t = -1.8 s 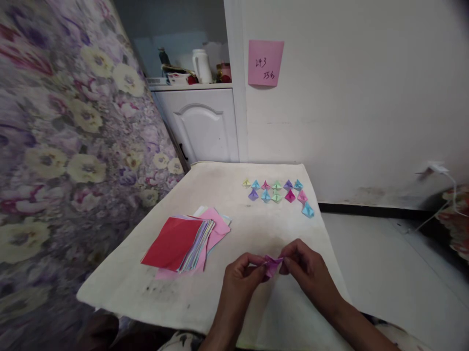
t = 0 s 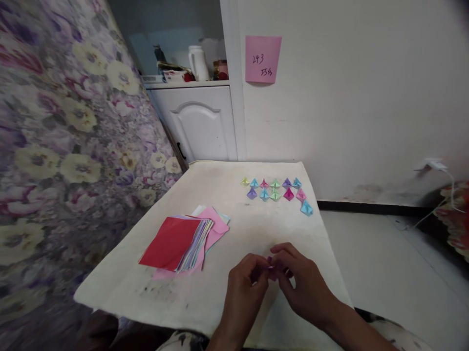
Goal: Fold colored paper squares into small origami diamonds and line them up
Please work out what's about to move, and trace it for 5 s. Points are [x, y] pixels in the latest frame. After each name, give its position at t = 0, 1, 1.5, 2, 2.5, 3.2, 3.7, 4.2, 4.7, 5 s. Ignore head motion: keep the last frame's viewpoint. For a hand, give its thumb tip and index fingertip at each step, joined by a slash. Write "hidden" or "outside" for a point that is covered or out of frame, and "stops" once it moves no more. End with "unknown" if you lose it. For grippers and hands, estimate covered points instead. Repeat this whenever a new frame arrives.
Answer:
pink origami diamond: [273, 268] [271, 267] [273, 263] [268, 266] [266, 273] [265, 274] [265, 278] [264, 274] [270, 278] [270, 278]
left hand: [267, 271]/[274, 274] [262, 274]/[272, 276] [268, 267]/[266, 260] [266, 269]/[271, 266] [260, 273]/[263, 277] [260, 274]/[264, 277] [256, 268]/[263, 274] [260, 274]/[263, 274] [263, 272]/[266, 274] [261, 274]/[266, 278]
right hand: [281, 270]/[272, 271] [278, 268]/[276, 275] [280, 264]/[275, 267] [280, 270]/[272, 272] [274, 274]/[271, 279] [270, 276]/[269, 279] [270, 274]/[268, 281] [273, 274]/[269, 276] [275, 269]/[274, 270] [277, 268]/[274, 271]

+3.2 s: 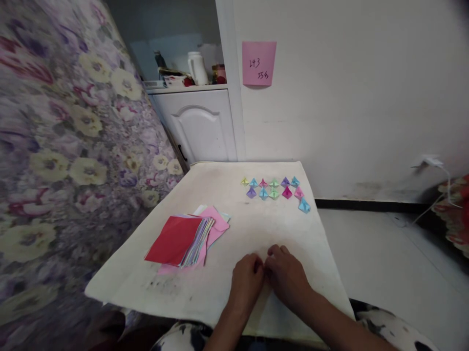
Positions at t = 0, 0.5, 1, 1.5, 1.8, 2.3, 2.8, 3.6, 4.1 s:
left hand: [259, 268]/[263, 270] [255, 262]/[261, 267] [258, 268]/[262, 268] [261, 266]/[264, 268] [260, 268]/[265, 272] [258, 267]/[263, 271] [258, 265]/[263, 271] [253, 254]/[258, 264] [250, 259]/[254, 265]
right hand: [268, 269]/[267, 273] [268, 267]/[267, 274] [270, 268]/[267, 270] [273, 263]/[273, 264] [275, 262]/[272, 265] [269, 271]/[270, 274] [266, 266]/[265, 270] [273, 268]/[271, 267] [270, 270]/[272, 273]

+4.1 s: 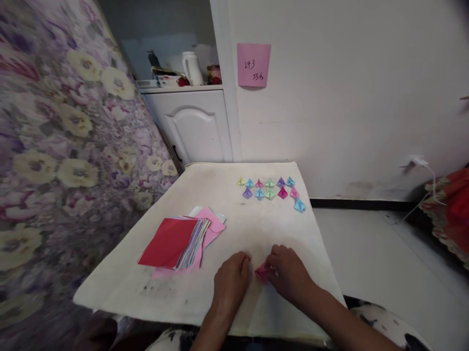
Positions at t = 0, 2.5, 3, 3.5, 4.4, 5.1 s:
pink origami diamond: [262, 272] [282, 203] stops
right hand: [267, 270]/[268, 273] [292, 207]/[287, 204] [290, 207]/[286, 206] [287, 213]/[282, 212] [250, 290]/[247, 299] [244, 295]/[241, 303]

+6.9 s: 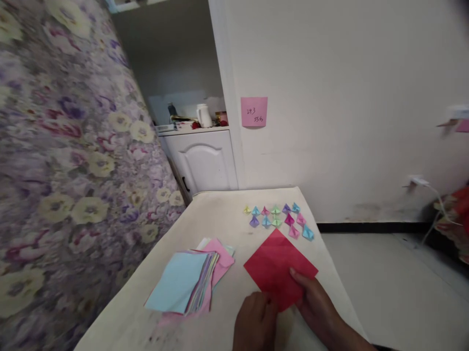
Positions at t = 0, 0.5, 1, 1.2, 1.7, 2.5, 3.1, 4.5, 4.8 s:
red paper square: [280, 269] [279, 286] [276, 289] [269, 282] [266, 283] [263, 282] [267, 289] [285, 304] [277, 289]
left hand: [273, 308]/[279, 307] [250, 271]/[252, 263] [257, 278]/[238, 256] [249, 275]/[237, 255] [244, 277]/[236, 257] [248, 286]/[249, 288] [243, 277]/[244, 268] [287, 310]/[286, 300] [264, 286]/[260, 293]
right hand: [292, 267]/[285, 265] [292, 273]/[281, 267] [293, 273]/[288, 251] [292, 270]/[292, 247] [280, 283]/[278, 270] [280, 284]/[276, 281] [280, 282]/[285, 285] [281, 285]/[282, 283] [287, 279]/[289, 281]

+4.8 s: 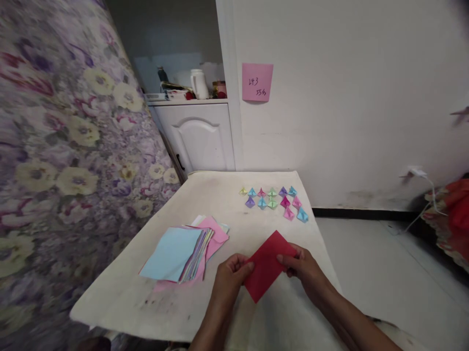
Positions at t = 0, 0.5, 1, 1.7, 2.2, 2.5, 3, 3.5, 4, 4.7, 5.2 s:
red paper square: [267, 265] [268, 286] [265, 295] [273, 296] [270, 296] [270, 298] [275, 271] [265, 282] [260, 278] [261, 282] [264, 282]
left hand: [255, 262]/[251, 268] [255, 284]/[251, 283] [253, 295]/[256, 275] [266, 328]/[258, 292] [250, 298]/[250, 274] [252, 294]/[251, 274] [271, 293]/[278, 300] [271, 282]/[268, 272] [265, 279]/[264, 274] [273, 286]/[273, 287] [286, 296]/[287, 295]
right hand: [278, 257]/[280, 258] [287, 291]/[285, 279] [267, 334]/[266, 291] [295, 323]/[290, 288] [288, 290]/[286, 270] [284, 291]/[287, 287] [293, 268]/[290, 267] [282, 278]/[285, 277] [294, 270]/[291, 262] [290, 290]/[287, 290] [292, 281]/[295, 282]

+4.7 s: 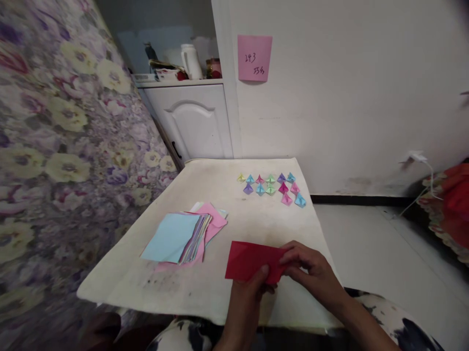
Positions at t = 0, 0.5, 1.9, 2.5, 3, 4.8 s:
red paper square: [256, 261] [259, 261] [271, 264] [272, 271] stops
left hand: [268, 264]/[268, 265] [280, 273]/[281, 272] [273, 266]/[273, 264] [267, 263]/[263, 259] [262, 260]/[262, 261] [257, 259]/[261, 256]
right hand: [285, 267]/[281, 268] [286, 260]/[289, 261] [283, 263]/[286, 268] [283, 269]/[285, 272] [283, 270]/[284, 272] [279, 270]/[278, 272]

